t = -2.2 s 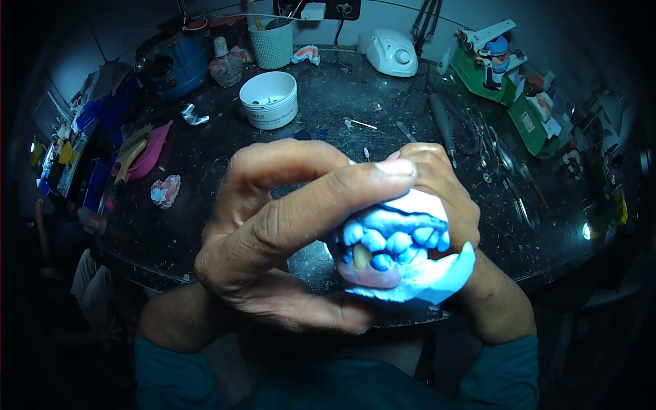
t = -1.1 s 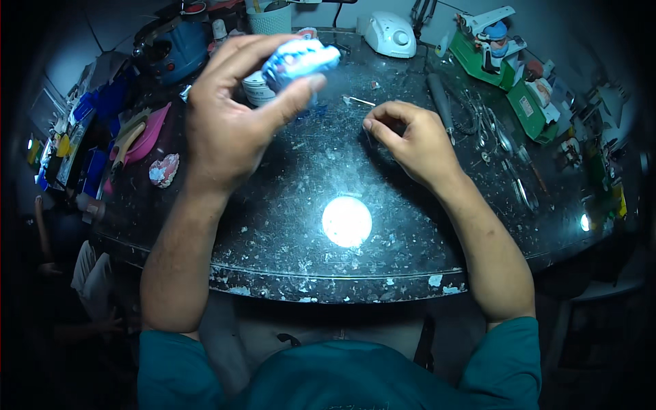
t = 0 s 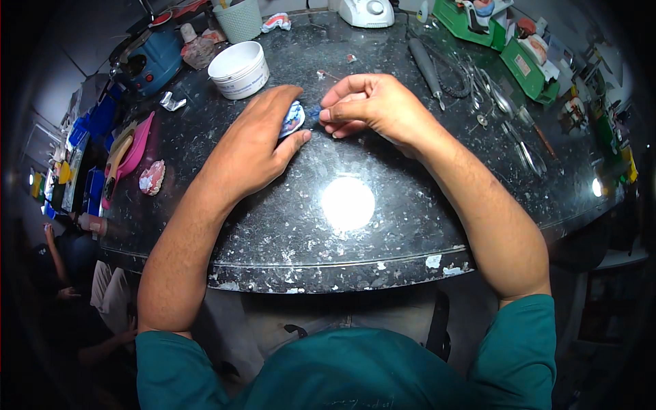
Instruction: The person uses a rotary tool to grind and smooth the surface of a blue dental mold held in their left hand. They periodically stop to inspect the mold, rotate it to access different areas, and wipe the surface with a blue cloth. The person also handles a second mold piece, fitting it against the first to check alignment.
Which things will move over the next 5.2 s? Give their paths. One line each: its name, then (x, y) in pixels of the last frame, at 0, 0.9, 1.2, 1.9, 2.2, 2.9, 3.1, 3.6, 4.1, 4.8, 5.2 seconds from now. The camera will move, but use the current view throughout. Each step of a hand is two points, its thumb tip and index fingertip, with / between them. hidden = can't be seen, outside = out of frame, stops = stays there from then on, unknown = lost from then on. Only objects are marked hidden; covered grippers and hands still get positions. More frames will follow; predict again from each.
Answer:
blue lower dental mold with pink denture: (294, 125) (281, 133) stops
blue upper dental mold: (292, 113) (273, 118) stops
dark blue articulating paper strip: (252, 99) (252, 99) (252, 99) (252, 99) (252, 99) (256, 108) (264, 105) (263, 88) (262, 71) (308, 100) (310, 110)
left hand: (306, 134)/(300, 86) (305, 112)/(301, 110) (302, 118)/(297, 114) (306, 125)/(307, 119) (222, 58)/(224, 61) (232, 72)/(228, 66) (232, 75)/(231, 71) (263, 103)/(254, 93) (260, 86)/(247, 82) (300, 102)/(302, 100) (299, 106)/(301, 106)
right hand: (326, 112)/(326, 108) (322, 93)/(318, 105) (318, 108)/(319, 116) (331, 111)/(336, 117) (337, 92)/(343, 91) (272, 97)/(272, 93) (276, 80)/(274, 80) (278, 86)/(276, 82) (276, 65)/(276, 62) (322, 86)/(318, 89) (318, 97)/(314, 96)

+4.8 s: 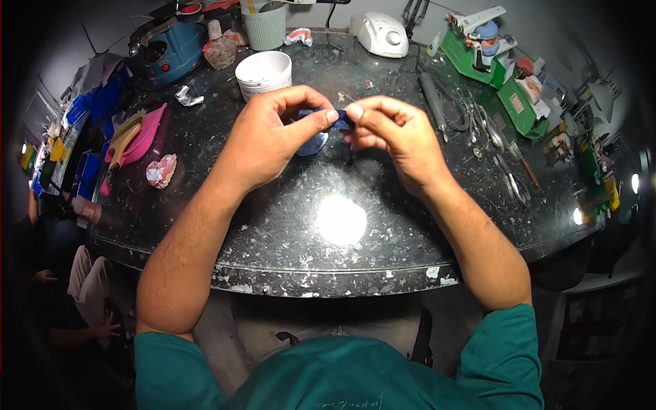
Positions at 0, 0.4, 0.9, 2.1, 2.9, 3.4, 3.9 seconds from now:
dark blue articulating paper strip: (336, 119) (336, 128) (336, 129) (344, 169) stops
torn piece of blue articulating paper: hidden hidden hidden (334, 131) (321, 134) (320, 134) (314, 139)
left hand: (332, 120)/(331, 118) (331, 123)/(330, 123) (335, 119)/(335, 124) (310, 138)/(301, 116) (306, 133)/(301, 116) (306, 134)/(300, 116) (307, 150)/(313, 107)
right hand: (355, 109)/(347, 110) (350, 119)/(344, 116) (348, 123)/(344, 118) (345, 128)/(341, 124) (334, 132)/(345, 115) (331, 125)/(340, 114) (352, 108)/(352, 112)

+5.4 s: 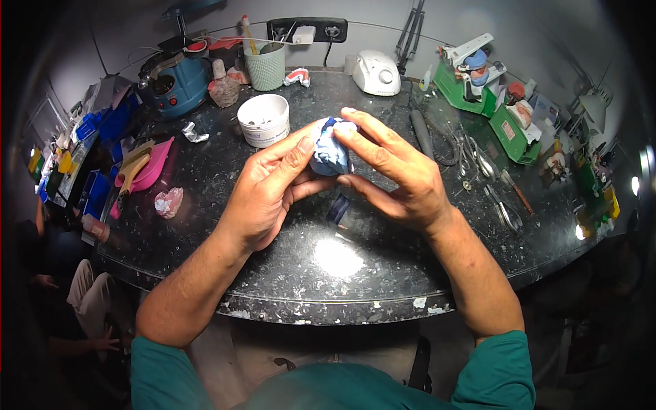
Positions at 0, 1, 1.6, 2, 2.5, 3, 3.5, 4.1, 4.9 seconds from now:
blue lower dental mold with pink denture: (325, 158) (319, 158) (319, 162) (316, 165) (333, 153) (338, 157) (337, 151) (345, 156) (344, 156)
blue upper dental mold: (332, 143) (330, 148) (330, 150) (329, 156) (298, 171) stops
gray rotary tool handpiece: (421, 133) (421, 133) (421, 133) (421, 133) (421, 133) (420, 130) (449, 115) (424, 92) (414, 94)
torn piece of blue articulating paper: (330, 124) (324, 126) (322, 128) (319, 134) (327, 158) (336, 185) (336, 185) hidden hidden
left hand: (302, 139)/(327, 126) (298, 142)/(320, 130) (297, 143)/(317, 130) (305, 148)/(319, 135) (343, 179)/(329, 135) (319, 175)/(322, 146) (319, 173)/(318, 145) (323, 176)/(329, 155) (327, 177)/(331, 155)
right hand: (350, 180)/(338, 132) (345, 178)/(337, 129) (345, 178)/(335, 130) (341, 182)/(334, 132) (350, 177)/(361, 125) (421, 152)/(442, 153) (458, 109)/(448, 119) (400, 68)/(401, 73) (398, 72)/(400, 72)

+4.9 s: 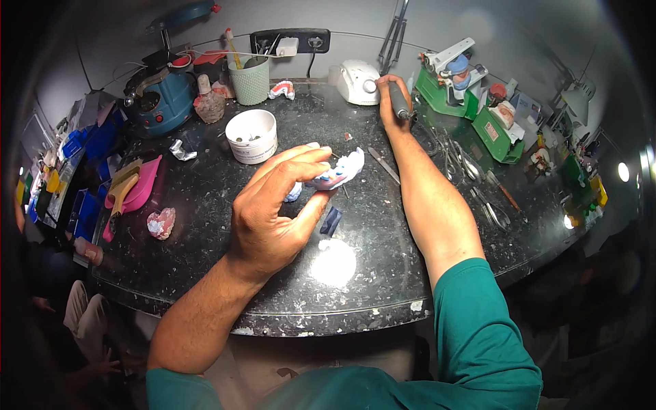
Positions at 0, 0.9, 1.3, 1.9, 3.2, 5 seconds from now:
blue lower dental mold with pink denture: (336, 172) (325, 172) (344, 190) (344, 198) stops
gray rotary tool handpiece: (398, 101) (448, 198) (426, 273) (421, 276) stops
left hand: (320, 193)/(324, 172) (304, 194)/(313, 174) (318, 206)/(334, 187) (325, 208)/(341, 196) stops
right hand: (381, 81)/(384, 81) (373, 163)/(396, 129) (369, 254)/(397, 229) (374, 271)/(399, 236) (370, 274)/(394, 240) (376, 272)/(400, 238)

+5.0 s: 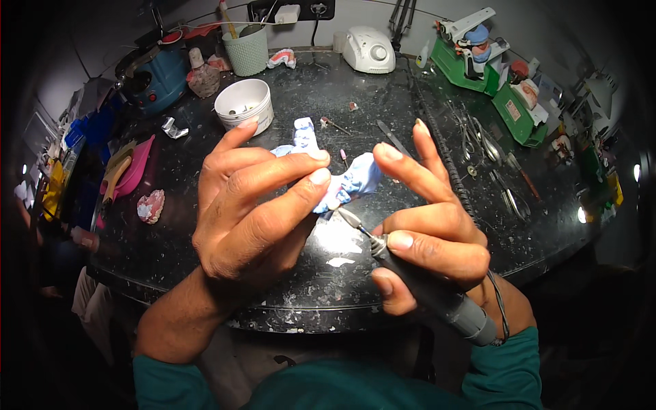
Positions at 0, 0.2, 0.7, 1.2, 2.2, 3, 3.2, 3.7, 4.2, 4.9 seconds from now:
left hand: (312, 195)/(329, 179) (309, 197)/(328, 181) (310, 197)/(328, 181) (310, 195)/(328, 182) (318, 195)/(328, 189) (317, 195)/(327, 188) (318, 194)/(328, 186) (315, 194)/(326, 186) (303, 192)/(321, 182) (300, 188)/(322, 177)

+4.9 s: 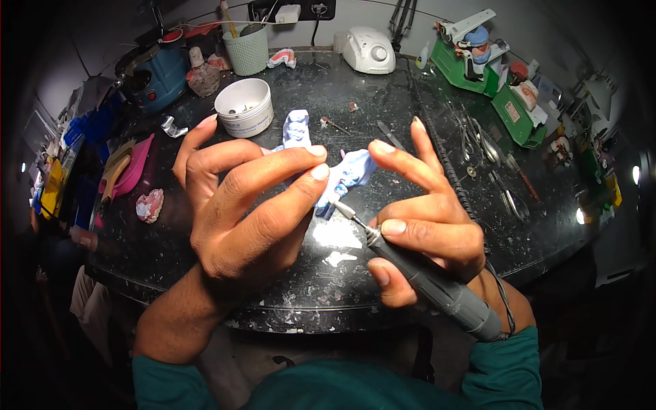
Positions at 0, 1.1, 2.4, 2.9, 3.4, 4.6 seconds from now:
blue lower dental mold with pink denture: (335, 172) (336, 175) (335, 176) (336, 176) (312, 137) (320, 152)
gray rotary tool handpiece: (434, 283) (439, 280) (445, 278) (445, 278) (427, 124) (382, 146)
left hand: (301, 187)/(323, 176) (308, 189)/(326, 183) (308, 200)/(321, 193) (309, 196)/(322, 187) (311, 161)/(305, 132) (324, 170)/(309, 137)
right hand: (368, 265)/(397, 223) (372, 263)/(405, 220) (379, 266)/(405, 221) (379, 265)/(404, 220) (411, 145)/(423, 161) (347, 214)/(346, 156)

